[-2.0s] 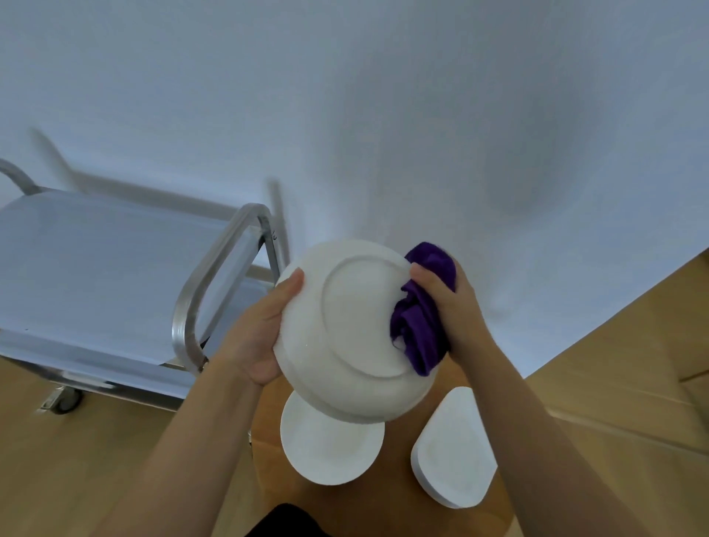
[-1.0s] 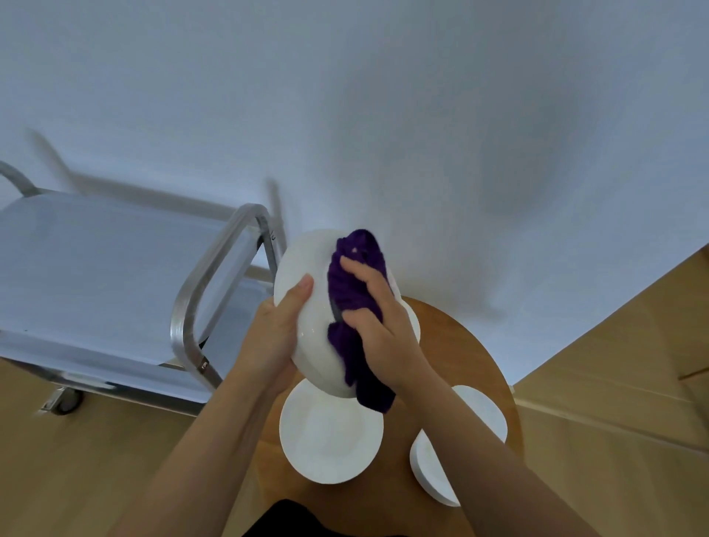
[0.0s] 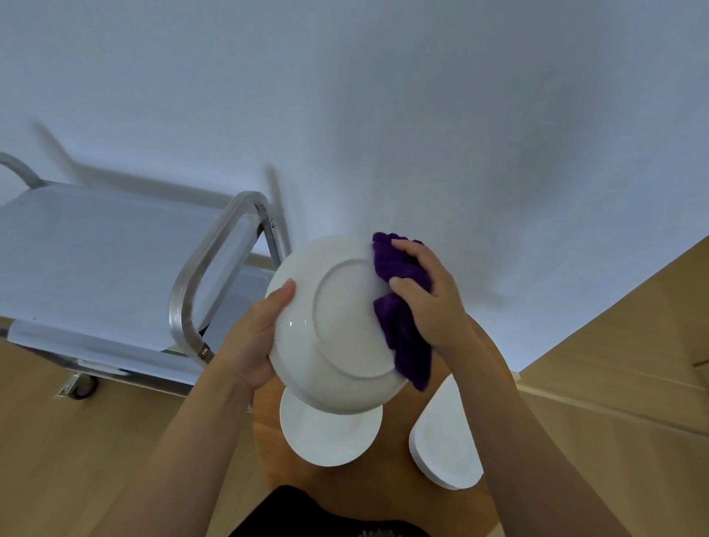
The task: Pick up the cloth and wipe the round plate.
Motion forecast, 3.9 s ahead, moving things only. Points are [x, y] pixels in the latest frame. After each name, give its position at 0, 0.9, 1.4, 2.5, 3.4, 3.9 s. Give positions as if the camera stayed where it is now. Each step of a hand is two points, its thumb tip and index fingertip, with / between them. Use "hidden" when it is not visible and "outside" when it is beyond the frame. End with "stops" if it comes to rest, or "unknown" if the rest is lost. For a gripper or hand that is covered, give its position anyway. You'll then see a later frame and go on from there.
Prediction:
purple cloth: [399, 308] [406, 356] [407, 365] [424, 380] [383, 415] [371, 436]
round white plate: [341, 324] [332, 283] [343, 265] [359, 264] [351, 276] [351, 276]
round white plate: [330, 431] [330, 431] [330, 431] [330, 431] [330, 414] [329, 410]
left hand: [297, 277]/[322, 285] [293, 263]/[304, 271] [372, 344]/[384, 313] [341, 315]/[340, 319] [295, 399]/[286, 397] [289, 393]/[284, 394]
right hand: [396, 276]/[391, 241] [411, 329]/[408, 304] [383, 293]/[387, 305] [421, 341]/[419, 342] [396, 381]/[390, 375] [384, 399]/[379, 392]

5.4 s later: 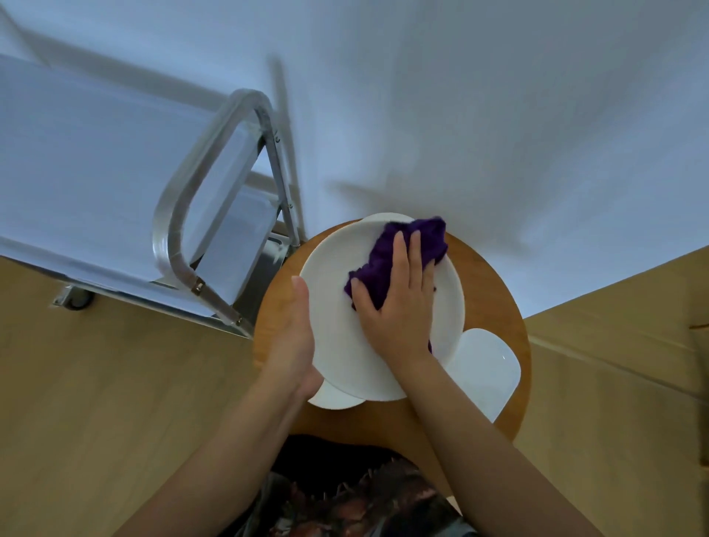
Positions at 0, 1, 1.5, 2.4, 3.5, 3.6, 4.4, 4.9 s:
purple cloth: [390, 257] [422, 286] [336, 258] [345, 265] [427, 327] [497, 365] [493, 278] [494, 241]
round white plate: [371, 312] [376, 262] [414, 266] [376, 164] [378, 174] [376, 178] [416, 188] [356, 202]
left hand: [301, 275]/[338, 278] [290, 211]/[326, 225] [310, 195]/[360, 213] [237, 123]/[310, 148] [282, 120]/[291, 124] [283, 127]/[286, 134] [278, 142]/[324, 174] [240, 121]/[266, 173]
right hand: [355, 274]/[398, 232] [416, 307]/[424, 272] [326, 300]/[309, 238] [310, 323]/[338, 242] [407, 350]/[397, 295] [461, 327]/[447, 312] [434, 239]/[488, 183] [475, 204]/[524, 160]

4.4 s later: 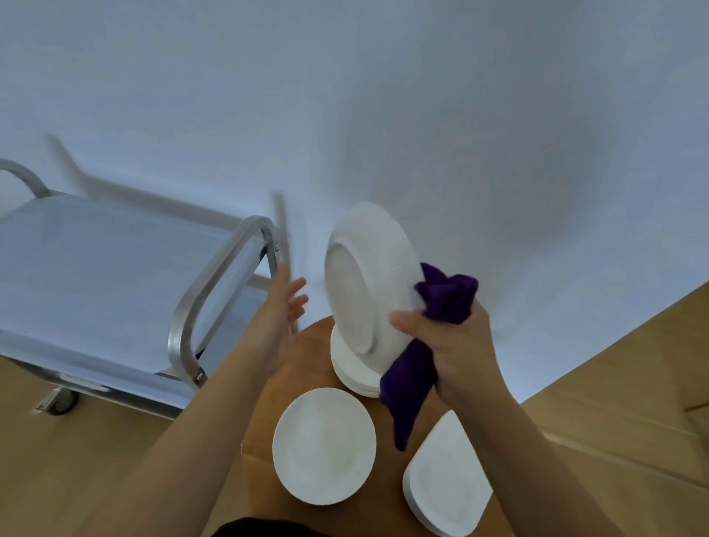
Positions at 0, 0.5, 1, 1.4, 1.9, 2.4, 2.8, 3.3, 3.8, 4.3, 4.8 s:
purple cloth: [423, 343] [430, 320] [361, 288] [429, 275] [461, 296] [437, 305] [402, 331] [361, 298] [417, 349] [394, 330] [443, 384]
round white plate: [373, 286] [335, 296] [336, 347] [358, 284] [393, 319] [371, 317] [372, 285] [326, 273] [341, 314] [353, 311] [377, 342]
left hand: [282, 259]/[313, 277] [257, 247]/[272, 278] [313, 249]/[303, 302] [269, 229]/[281, 273] [349, 253]/[381, 286] [339, 263]/[366, 265] [373, 285]/[362, 294] [337, 262]/[355, 275] [313, 274]/[323, 280] [343, 281]/[353, 286] [395, 383]/[405, 356]
right hand: [382, 319]/[413, 282] [414, 295]/[440, 266] [338, 327]/[344, 217] [401, 265]/[450, 225] [440, 274]/[440, 265] [429, 294]/[461, 278] [415, 316]/[435, 297] [359, 294]/[356, 266] [426, 351]/[410, 333] [395, 347]/[379, 324] [423, 318]/[422, 342]

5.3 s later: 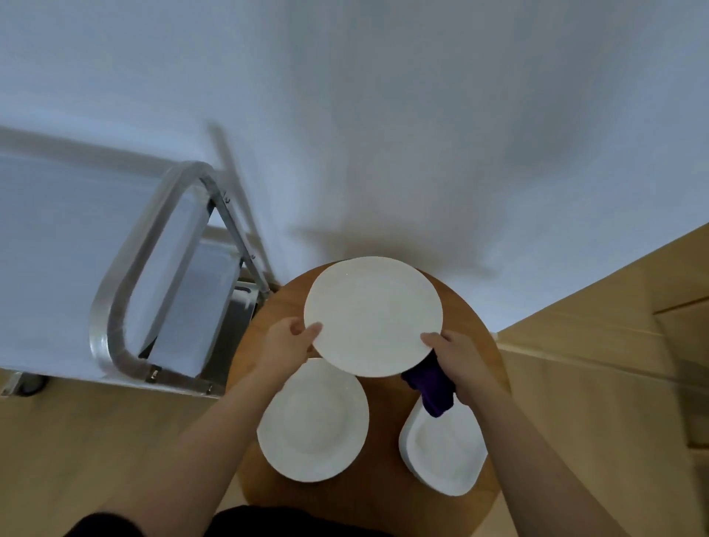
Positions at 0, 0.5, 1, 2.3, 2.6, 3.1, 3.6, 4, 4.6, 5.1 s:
purple cloth: [432, 385] [423, 369] [403, 377] [369, 410] [355, 375] [322, 307] [353, 366] [342, 368] [360, 291] [296, 395]
round white plate: [373, 317] [363, 302] [357, 298] [349, 305] stops
round white plate: [314, 420] [314, 420] [314, 420] [301, 411] [310, 398] [354, 361] [332, 350] [354, 351] [323, 365] [338, 322]
left hand: [319, 322]/[313, 324] [318, 314]/[320, 318] [316, 304]/[307, 314] [247, 392]/[265, 393] [240, 376]/[276, 372] [252, 338]/[293, 337] [228, 314]/[274, 325] [248, 293]/[299, 313] [196, 300]/[264, 307] [197, 288]/[256, 304]
right hand: [421, 334]/[418, 342] [406, 322]/[415, 336] [395, 322]/[409, 333] [366, 398]/[399, 368] [337, 374]/[370, 334] [266, 340]/[291, 279] [353, 415]/[330, 365] [325, 414]/[331, 343] [341, 325]/[348, 245] [267, 448]/[284, 342]

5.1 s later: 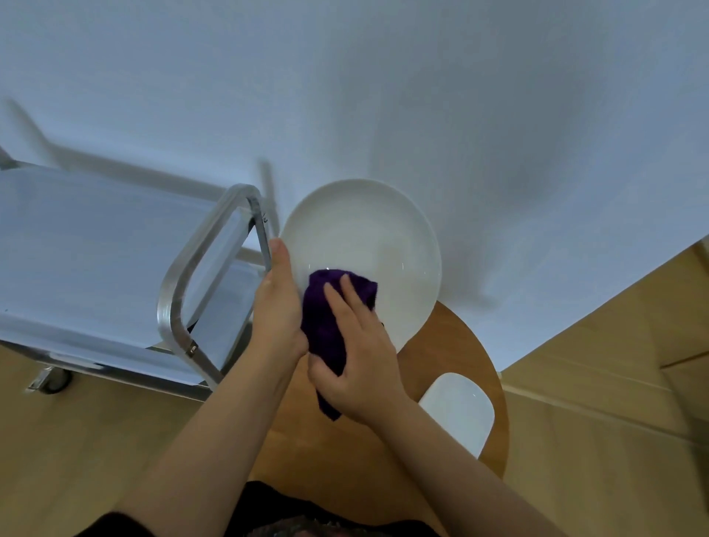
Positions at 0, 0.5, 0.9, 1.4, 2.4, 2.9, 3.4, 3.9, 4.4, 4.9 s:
purple cloth: [327, 316] [374, 327] [458, 296] [382, 241] [460, 247] [450, 278] [432, 308] [365, 269] [416, 324] [432, 324]
round white plate: [360, 264] [358, 254] [376, 244] [344, 293] [380, 271] [377, 284] [386, 271] [337, 237] [345, 277] [359, 302]
left hand: [270, 237]/[302, 259] [298, 176]/[323, 215] [290, 223]/[324, 239] [313, 204]/[304, 251] [304, 193]/[339, 243] [341, 215]/[369, 219] [384, 241]/[394, 246] [350, 233]/[368, 248] [329, 240]/[340, 245] [386, 361]/[397, 326]
right hand: [304, 349]/[322, 279] [365, 334]/[372, 302] [424, 277]/[410, 266] [354, 270]/[394, 182] [431, 224]/[435, 213] [434, 250]/[446, 226] [443, 267]/[458, 256] [344, 272]/[366, 220] [414, 293]/[429, 273] [416, 310]/[425, 291]

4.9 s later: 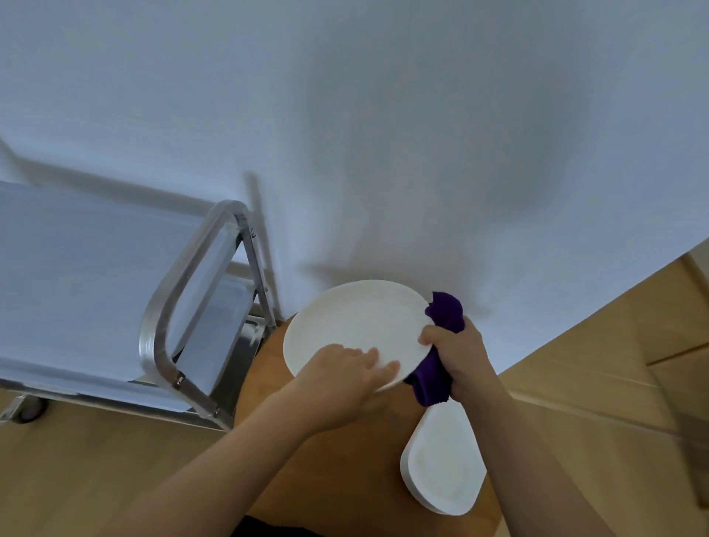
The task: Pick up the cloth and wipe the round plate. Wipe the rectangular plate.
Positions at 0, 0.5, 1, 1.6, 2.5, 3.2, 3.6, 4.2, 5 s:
purple cloth: [436, 352] [424, 348] [414, 355] [427, 369] [501, 457] [468, 430] [436, 432] [434, 500] [396, 458]
rectangular white plate: [446, 456] [446, 456] [446, 456] [446, 456] [447, 448] [447, 446] [451, 441] [434, 433] [369, 453]
left hand: [391, 396]/[399, 355] [318, 345]/[312, 336] [329, 333]/[324, 328] [347, 367]/[326, 347] [408, 466]/[406, 482] [412, 433]/[420, 436] [410, 428]/[428, 431] [381, 420]/[397, 435] [334, 409]/[348, 432]
right hand: [419, 337]/[427, 316] [408, 342]/[424, 319] [407, 354]/[429, 335] [416, 359]/[442, 345] [495, 442]/[509, 428] [457, 408]/[481, 380] [426, 430]/[426, 397] [436, 500]/[412, 488] [405, 504]/[380, 446]

